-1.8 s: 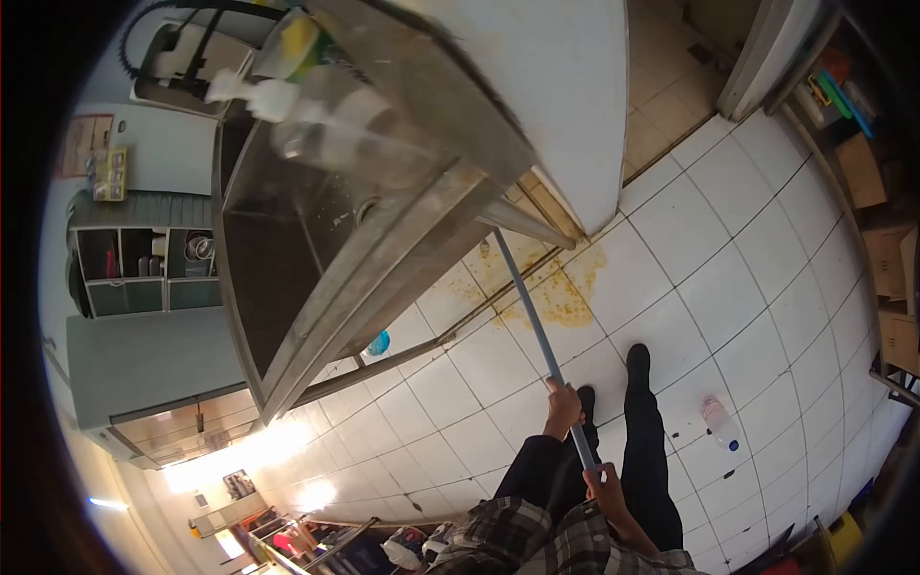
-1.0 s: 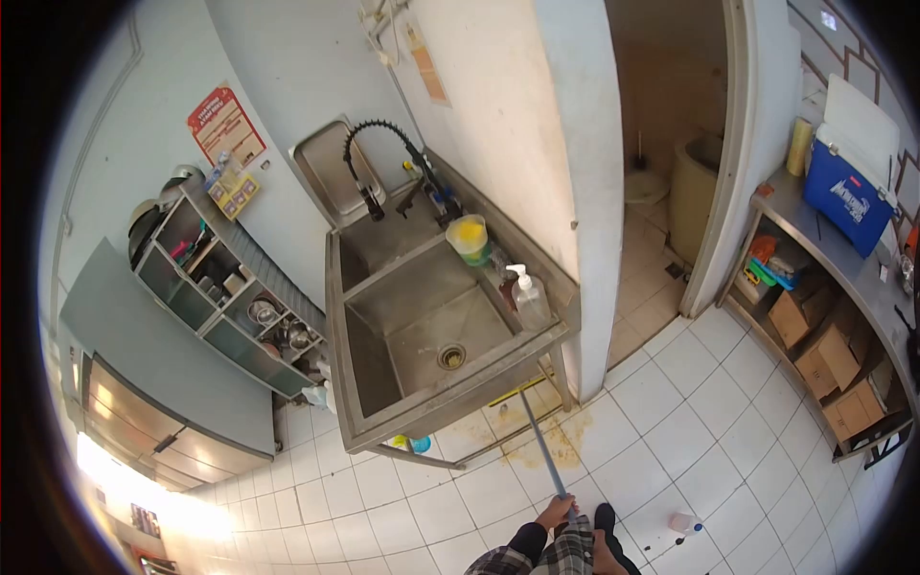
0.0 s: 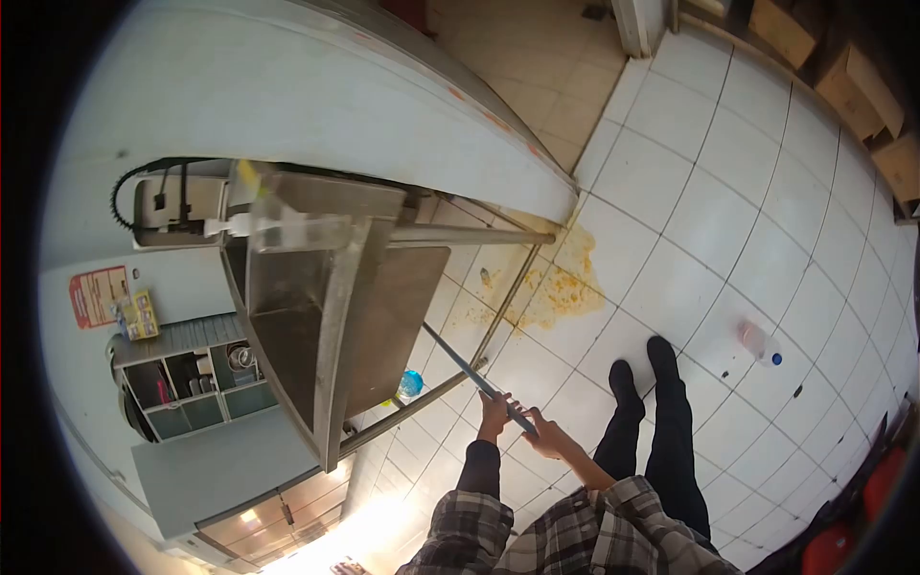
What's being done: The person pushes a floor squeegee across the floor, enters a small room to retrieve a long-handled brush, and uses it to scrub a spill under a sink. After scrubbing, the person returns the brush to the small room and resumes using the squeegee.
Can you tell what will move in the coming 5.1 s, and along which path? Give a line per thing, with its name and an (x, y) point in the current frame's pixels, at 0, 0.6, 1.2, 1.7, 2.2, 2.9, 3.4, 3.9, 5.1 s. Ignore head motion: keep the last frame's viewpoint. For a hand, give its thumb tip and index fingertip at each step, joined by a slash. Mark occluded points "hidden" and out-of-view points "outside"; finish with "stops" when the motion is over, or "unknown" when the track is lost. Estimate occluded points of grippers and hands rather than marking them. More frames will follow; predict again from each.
yellow floor squeegee with gray handle: (469, 371) (525, 354) (558, 352) (470, 368) (520, 355) (519, 339) (501, 342) (513, 369) (446, 465)
left hand: (496, 387)/(491, 386) (555, 372)/(559, 379) (600, 372)/(587, 371) (488, 367)/(486, 368) (583, 364)/(576, 362) (594, 348)/(543, 345) (552, 371)/(512, 352) (585, 417)/(537, 396) (553, 432)/(514, 409)
right hand: (522, 430)/(525, 409) (634, 451)/(639, 429) (706, 500)/(714, 465) (544, 411)/(542, 391) (644, 413)/(642, 388) (678, 471)/(680, 429) (554, 445)/(561, 428) (597, 506)/(613, 481) outside

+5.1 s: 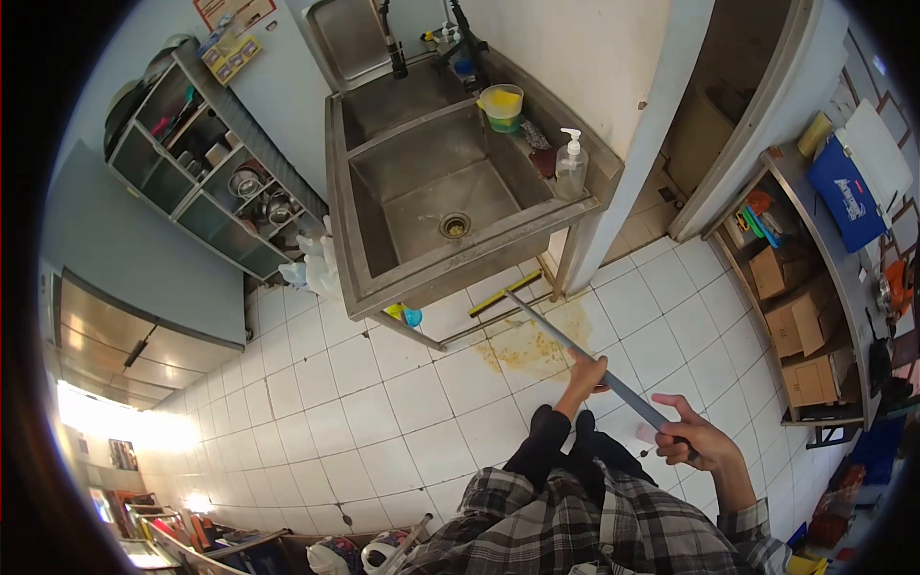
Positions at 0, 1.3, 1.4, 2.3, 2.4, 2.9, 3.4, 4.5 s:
yellow floor squeegee with gray handle: (558, 335) (564, 380) (577, 368) (664, 314) (668, 307) (688, 285) (701, 269) (765, 274)
left hand: (603, 354)/(563, 346) (610, 368)/(606, 376) (621, 361)/(614, 367) (692, 291)/(680, 314) (695, 285)/(682, 306) (708, 263)/(699, 285) (728, 251)/(723, 253) (789, 282)/(771, 293)
right hand: (665, 425)/(655, 396) (676, 358)/(664, 351) (692, 336)/(680, 332) (755, 267)/(744, 267) (755, 259)/(744, 260) (764, 235)/(753, 236) (772, 217)/(762, 217) (838, 292)/(830, 283)

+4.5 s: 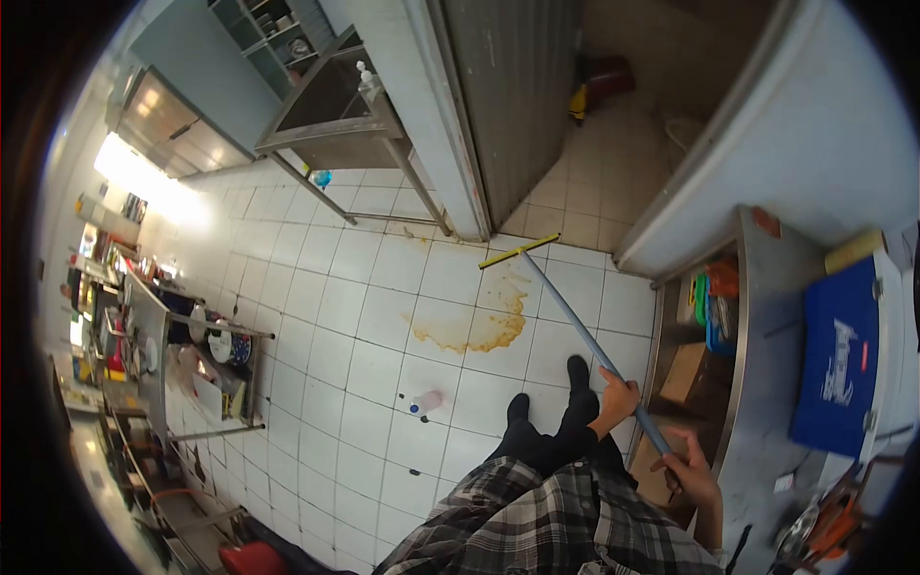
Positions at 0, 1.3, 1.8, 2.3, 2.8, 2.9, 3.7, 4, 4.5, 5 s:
yellow floor squeegee with gray handle: (575, 322) (543, 311) (551, 371) (514, 405) (527, 303) (528, 309) (404, 336) (408, 304) (466, 272) (478, 233)
left hand: (632, 375)/(595, 365) (545, 364)/(529, 341) (577, 457)/(553, 430) (542, 481)/(516, 458) (541, 349)/(524, 325) (555, 366)/(531, 340) (449, 352)/(440, 329) (454, 322)/(453, 312) (527, 271)/(521, 275) (533, 214)/(533, 219)
right hand: (667, 452)/(672, 430) (521, 428)/(533, 418) (556, 543)/(579, 525) (531, 554)/(544, 535) (506, 407)/(523, 394) (527, 438)/(546, 418) (505, 365)/(504, 351) (500, 294)/(494, 293) (586, 194)/(578, 198) (563, 108)/(556, 115)

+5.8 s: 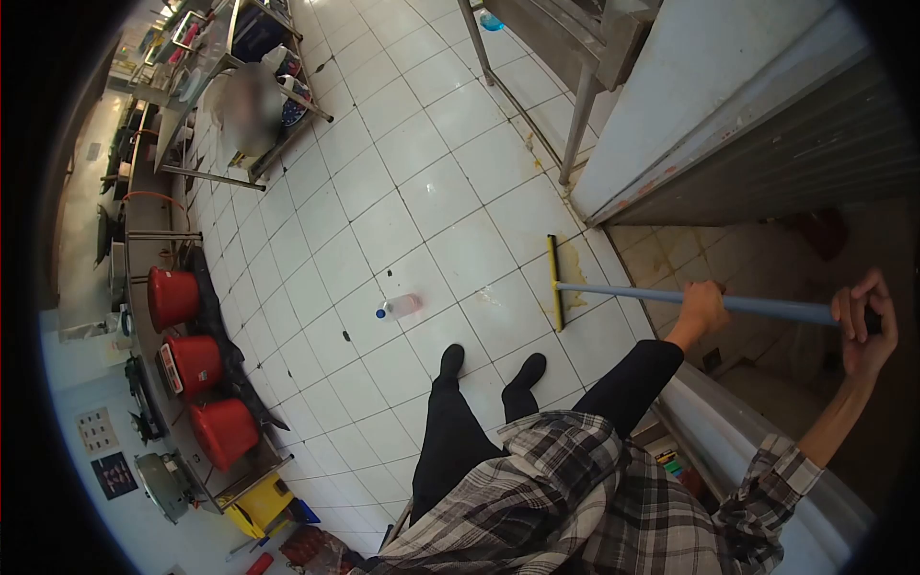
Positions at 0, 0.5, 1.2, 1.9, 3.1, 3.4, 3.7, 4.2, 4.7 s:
yellow floor squeegee with gray handle: (650, 293) (716, 346) (601, 414) (382, 388) (589, 441) (518, 481) (383, 375) (420, 340) (610, 383)
left hand: (722, 305)/(721, 298) (718, 322)/(716, 321) (628, 428)/(636, 429) (383, 372)/(392, 385) (614, 406)/(628, 412) (571, 465)/(591, 465) (459, 357)/(448, 340) (483, 366)/(475, 362) (652, 390)/(648, 386)
right hand: (874, 288)/(862, 291) (780, 399)/(758, 379) outside (249, 450)/(224, 430) (446, 533)/(438, 521) outside (422, 567)/(417, 557) (502, 500)/(493, 487) (775, 475)/(763, 475)

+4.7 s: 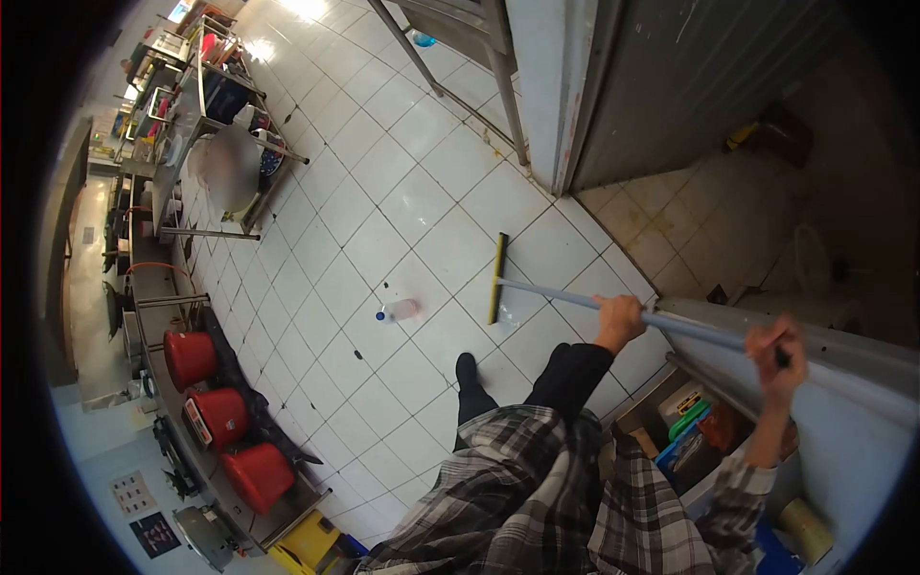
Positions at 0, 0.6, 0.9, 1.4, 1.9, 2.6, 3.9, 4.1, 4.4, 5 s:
yellow floor squeegee with gray handle: (584, 300) (695, 264) (616, 290) (422, 203) (461, 198) (499, 208) (487, 266) (507, 274) (544, 275) (602, 281)
left hand: (640, 311)/(636, 309) (696, 256)/(695, 245) (649, 296)/(660, 284) (468, 243)/(446, 220) (508, 249)/(509, 256) (550, 282)/(525, 262) (526, 372)/(522, 356) (551, 386)/(543, 374) (582, 358)/(575, 339) (645, 348)/(642, 334)
right hand: (785, 336)/(771, 339) (764, 286)/(733, 284) (853, 392)/(826, 345) (500, 308)/(496, 283) (524, 290)/(535, 291) (551, 303)/(556, 309) (510, 417)/(509, 429) (552, 428)/(553, 438) (618, 419)/(619, 428) (721, 414)/(727, 414)

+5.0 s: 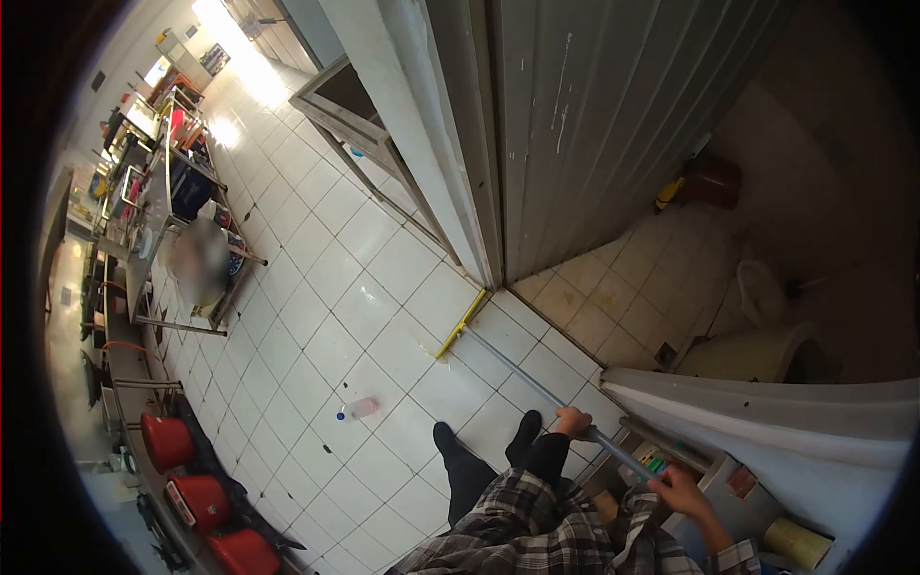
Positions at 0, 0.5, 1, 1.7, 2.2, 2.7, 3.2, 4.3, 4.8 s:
yellow floor squeegee with gray handle: (526, 377) (585, 363) (601, 376) (401, 382) (469, 377) (543, 334) (632, 294) (512, 441) (540, 447)
left hand: (581, 426)/(577, 414) (640, 399)/(632, 381) (665, 393)/(643, 395) (438, 391)/(428, 376) (515, 391)/(512, 386) (606, 318)/(601, 318) (665, 288)/(663, 289) (523, 426)/(537, 417) (557, 413)/(558, 392)
right hand: (650, 479)/(659, 476) (718, 433)/(726, 425) (726, 512)/(733, 505) (501, 463)/(494, 455) (626, 401)/(618, 402) (707, 233)/(698, 244) (725, 275)/(732, 301) (624, 455)/(610, 457) (506, 502)/(495, 501)

